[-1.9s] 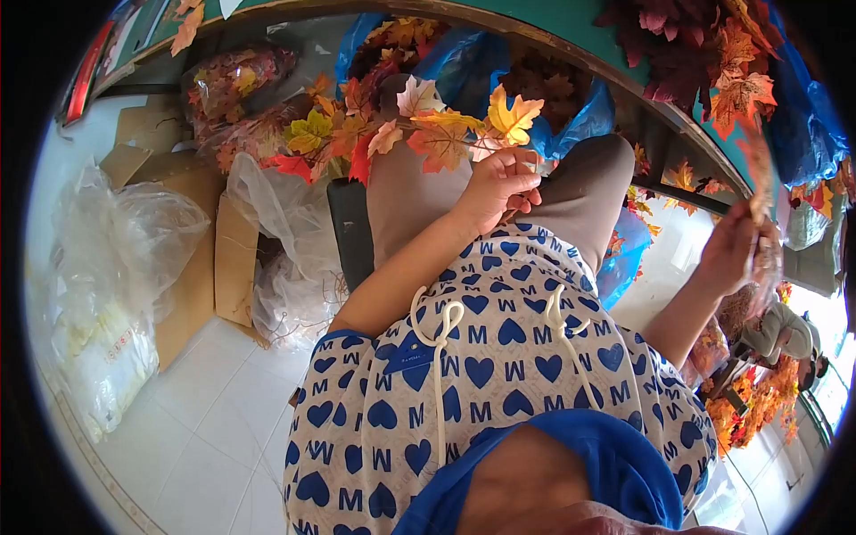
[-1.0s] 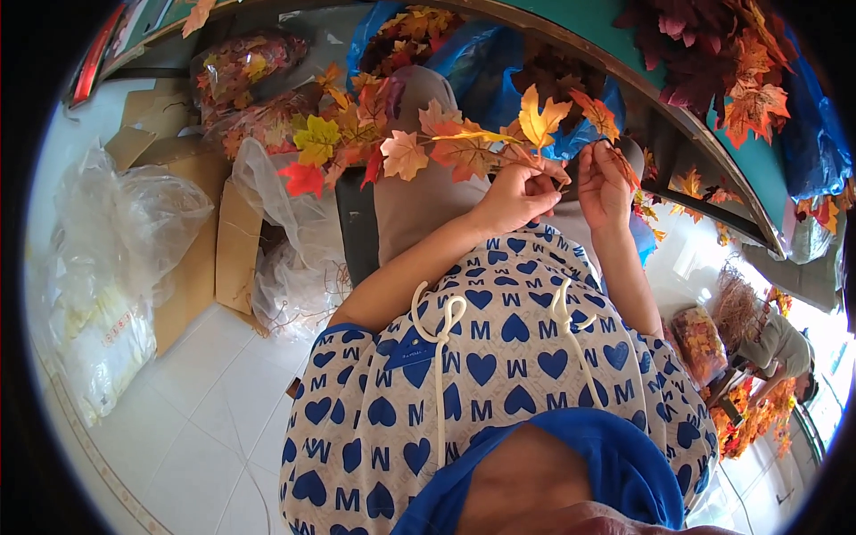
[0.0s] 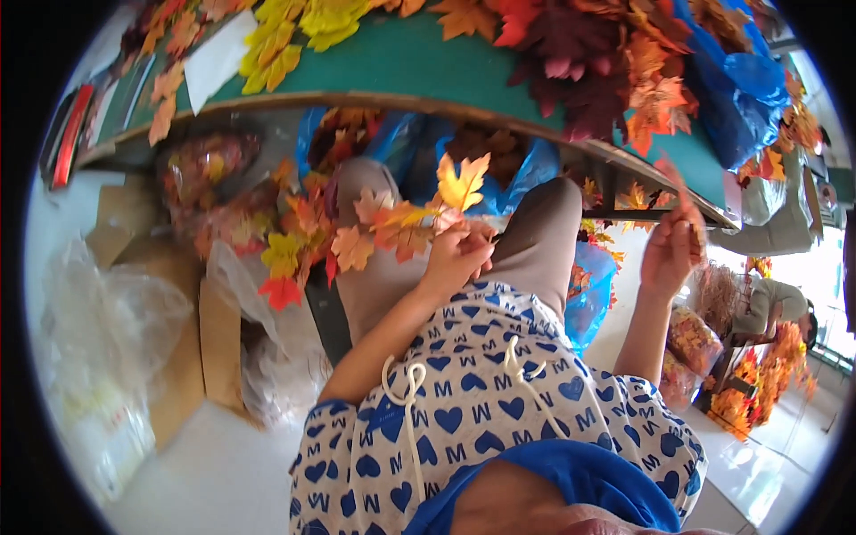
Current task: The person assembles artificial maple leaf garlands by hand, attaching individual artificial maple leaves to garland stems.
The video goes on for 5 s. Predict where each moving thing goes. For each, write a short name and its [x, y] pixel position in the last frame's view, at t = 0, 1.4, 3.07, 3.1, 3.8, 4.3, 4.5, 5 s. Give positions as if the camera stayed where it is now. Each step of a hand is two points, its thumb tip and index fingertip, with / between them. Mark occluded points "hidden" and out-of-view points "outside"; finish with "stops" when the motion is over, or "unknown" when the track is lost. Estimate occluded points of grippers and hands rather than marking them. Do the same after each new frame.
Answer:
artificial maple leaf garland: [354, 234] [343, 224] [340, 224] [342, 224] [350, 222] [348, 221] stops
salmon-red maple leaf sprig: [685, 207] [709, 139] stops
orange maple leaf sprig: hidden outside [503, 180] [499, 184] [489, 196] [485, 197] [493, 197] [475, 182]
left hand: [492, 250]/[495, 242] [474, 231]/[478, 218] [471, 226]/[468, 211] [470, 227]/[466, 210] [473, 223]/[465, 199] [470, 220]/[464, 197] [468, 220]/[465, 199] [452, 202]/[453, 183]
right hand: [685, 225]/[694, 207] outside [505, 200]/[511, 188] [500, 199]/[504, 188] [491, 208]/[493, 200] [483, 215]/[485, 202] [484, 219]/[487, 205] [466, 225]/[467, 199]

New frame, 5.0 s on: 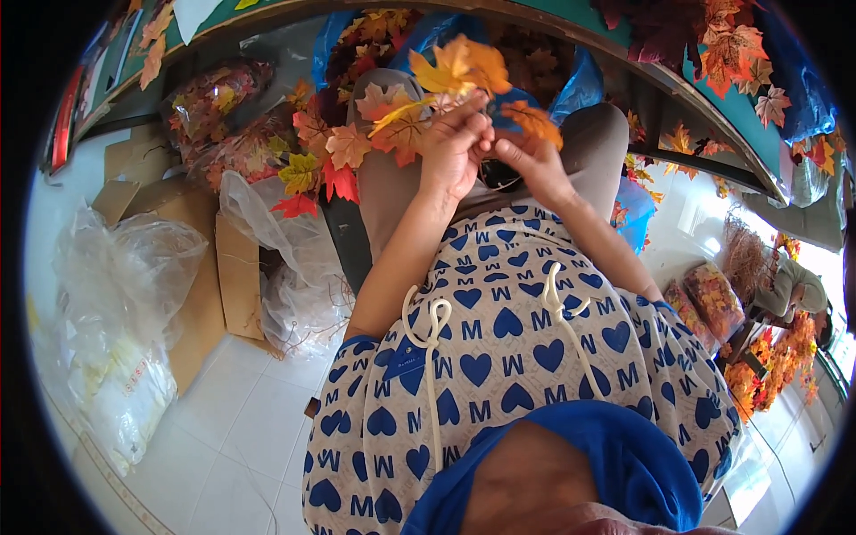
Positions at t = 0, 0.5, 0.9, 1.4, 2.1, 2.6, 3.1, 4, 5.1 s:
artificial maple leaf garland: [358, 135] [343, 124] [348, 112] [353, 111] [347, 115] [348, 110] [347, 118] [348, 120] [352, 109]
orange maple leaf sprig: [508, 96] [435, 53] [443, 36] [437, 49] [436, 44] [404, 34] [441, 40] [439, 40] [443, 54]
purple and red maple leaf sprig: hidden hidden hidden hidden hidden [462, 62] [492, 80] [496, 86] [490, 114]
left hand: [482, 117]/[482, 97] [463, 122]/[476, 110] [489, 110]/[490, 105] [470, 126]/[471, 116] [469, 124]/[474, 115] [481, 115]/[480, 90] [485, 122]/[476, 97] [493, 121]/[480, 93] [463, 136]/[462, 122]
right hand: [498, 144]/[498, 116] [495, 155]/[476, 147] [510, 142]/[489, 137] outside unknown

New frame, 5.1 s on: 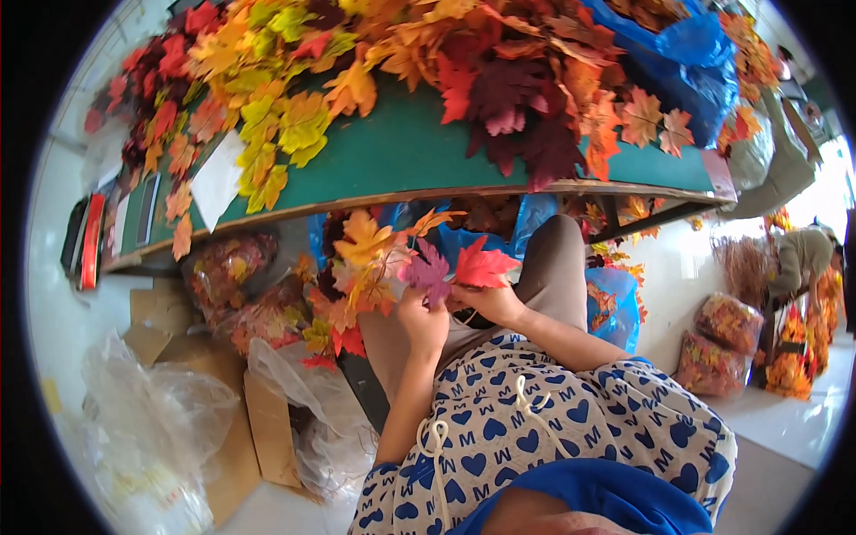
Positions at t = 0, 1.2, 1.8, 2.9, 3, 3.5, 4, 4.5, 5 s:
artificial maple leaf garland: [350, 288] [362, 273] [357, 288] [359, 287] [358, 287] [362, 277] [359, 284] [363, 275] [356, 263]
salmon-red maple leaf sprig: [658, 126] [720, 165] [491, 257] [493, 264] [495, 263] [497, 252] [483, 265] [480, 270] [432, 263]
orange maple leaf sprig: [408, 230] [406, 212] [402, 221] [402, 222] [401, 221] [406, 211] [399, 226] [405, 222] hidden
purple and red maple leaf sprig: [455, 270] [460, 228] [448, 232] [458, 233] [460, 232] [465, 219] [466, 233] [470, 236] [433, 232]
left hand: [440, 293]/[436, 282] [475, 283]/[467, 258] [480, 288]/[468, 263] [480, 280]/[470, 258] [482, 281]/[472, 258] [490, 273]/[481, 252] [475, 283]/[468, 271] [473, 285]/[471, 279] [460, 293]/[459, 278]
right hand: [453, 288]/[454, 286] [703, 173]/[711, 162] [499, 265]/[488, 262] [493, 275]/[485, 273] [497, 273]/[489, 270] [499, 265]/[491, 256] [485, 279]/[485, 272] [484, 284]/[484, 276] [633, 5]/[636, 5]

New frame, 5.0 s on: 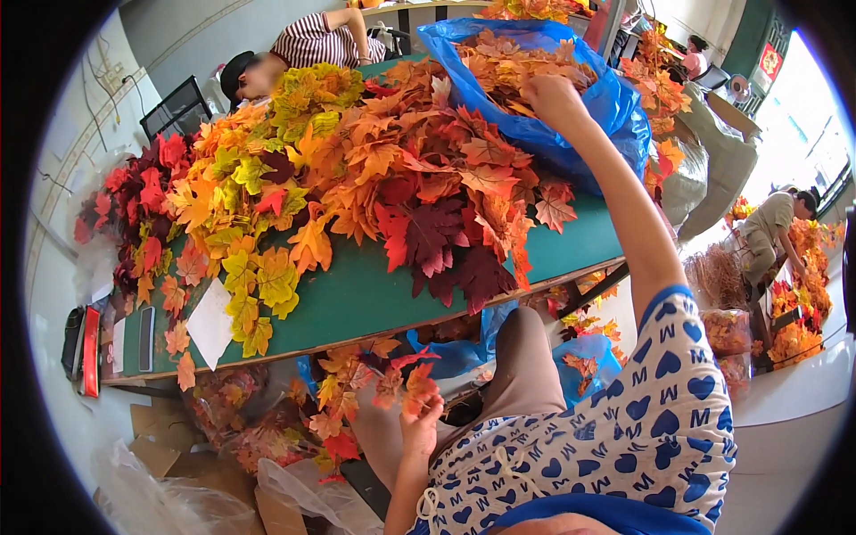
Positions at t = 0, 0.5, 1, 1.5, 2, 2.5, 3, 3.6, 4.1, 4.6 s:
artificial maple leaf garland: [341, 392] [339, 402] [334, 392] [337, 417] [339, 411] [338, 410] [338, 410] [339, 410] [336, 411] [329, 406]
salmon-red maple leaf sprig: [405, 383] [395, 389] [381, 390] [364, 391] [376, 382] [380, 379] [391, 384] [394, 388] [389, 389] [353, 390]
purple and red maple leaf sprig: [401, 356] [393, 364] [386, 344] [373, 351] [371, 348] [371, 347] [367, 348] [366, 349] [365, 345] [335, 352]
tan-orange maple leaf sprig: hidden [521, 101] [491, 221] [423, 373] [422, 376] [426, 380] [438, 373] [438, 377] [429, 378] [394, 370]
left hand: [435, 402]/[432, 390] [426, 411]/[419, 395] [400, 398]/[391, 385] [412, 403]/[403, 387] [420, 397]/[409, 380] [421, 398]/[410, 381] [424, 401]/[410, 382] [426, 396]/[413, 379] [422, 398]/[408, 379] [389, 387]/[380, 375]
right hand: [528, 101]/[531, 98] [526, 88]/[539, 89] [492, 231]/[484, 221] [430, 374]/[426, 370] [431, 375]/[425, 370] [429, 384]/[427, 376] [430, 389]/[430, 378] [430, 387]/[431, 379] [429, 392]/[430, 382] [439, 410]/[432, 407]

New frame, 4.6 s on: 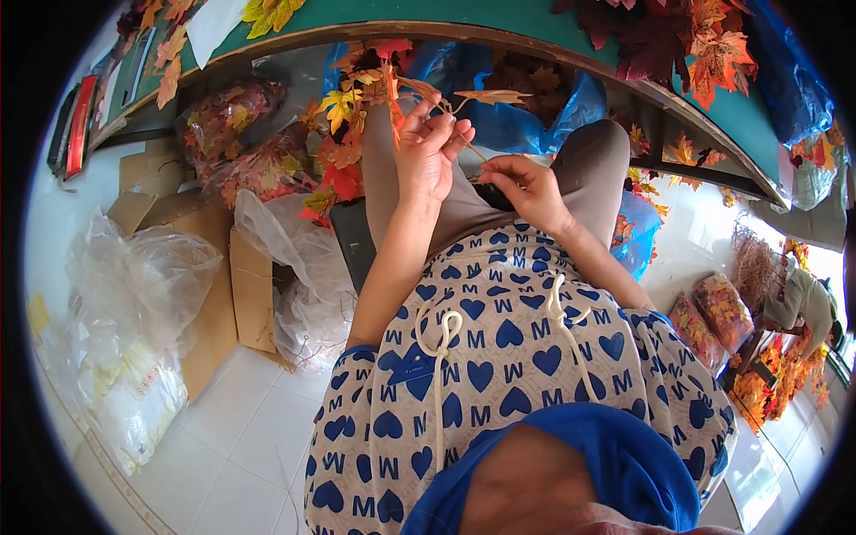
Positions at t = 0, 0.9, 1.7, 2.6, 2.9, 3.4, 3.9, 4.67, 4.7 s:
artificial maple leaf garland: [350, 118] [346, 91] [352, 94] [346, 102] [326, 102] [344, 105] [345, 104] [348, 91] [353, 89]
salmon-red maple leaf sprig: [393, 104] [373, 73] [414, 97] [388, 100] [341, 81] [346, 77] [347, 79] [349, 71] [354, 69]
tan-orange maple leaf sprig: [461, 96] [452, 70] [470, 106] [456, 92] [420, 85] [389, 98] [417, 83] [423, 73] [427, 74]
yellow-green maple leaf sprig: hidden outside outside hidden [419, 1] [477, 82] [470, 86] [478, 93] [483, 90]
left hand: [446, 115]/[439, 97] [480, 135]/[486, 117] [491, 157]/[499, 148] [475, 154]/[483, 130] [448, 134]/[437, 104] [469, 134]/[447, 103] [466, 130]/[447, 103] [457, 116]/[456, 117] [458, 116]/[455, 117]
right hand: [494, 173]/[485, 165] [531, 120]/[529, 100] outside unknown

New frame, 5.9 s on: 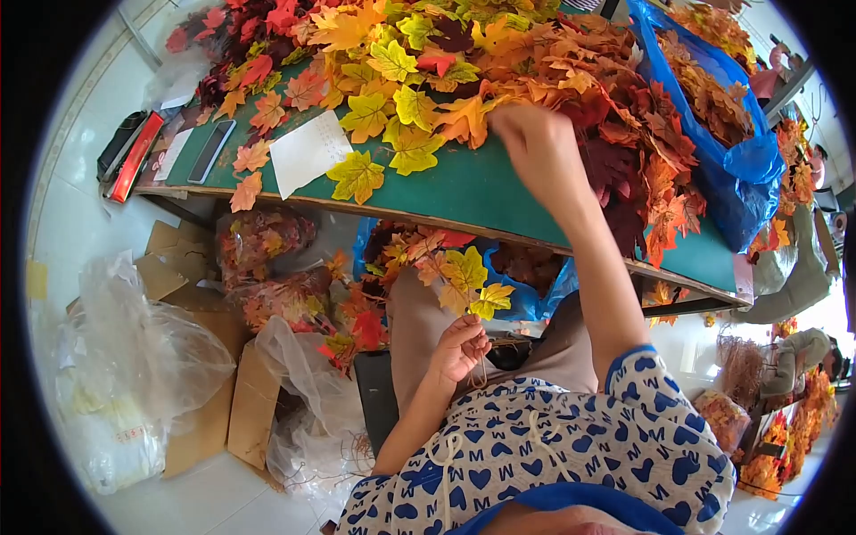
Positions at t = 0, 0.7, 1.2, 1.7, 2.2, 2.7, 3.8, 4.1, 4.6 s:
artificial maple leaf garland: [408, 261] [404, 260] [415, 260] [399, 263] [410, 266] [409, 264] [417, 255] [418, 256] [420, 244]
yellow-green maple leaf sprig: [477, 284] [477, 283] [488, 283] [454, 256] [463, 258] [468, 260] [490, 257] [496, 259] [454, 237]
bright orange maple leaf sprig: [468, 118] [472, 87] [483, 126] hidden hidden hidden hidden hidden hidden
golden yellow maple leaf sprig: hidden hidden hidden [493, 272] [501, 274] [494, 280] [521, 282] [504, 289] [465, 264]
left hand: [479, 324]/[480, 320] [477, 326]/[480, 316] [484, 329]/[487, 318] [473, 307]/[467, 291] [485, 311]/[478, 296] [483, 309]/[478, 296] [498, 314]/[493, 288] [486, 313]/[490, 297] [478, 292]/[472, 279]
right hand: [510, 127]/[506, 119] [530, 36]/[532, 35] [610, 10]/[607, 7] [500, 285]/[495, 283] [503, 295]/[499, 291] [497, 302]/[498, 298] [503, 304]/[507, 294] [498, 311]/[500, 298] [496, 322]/[487, 312]

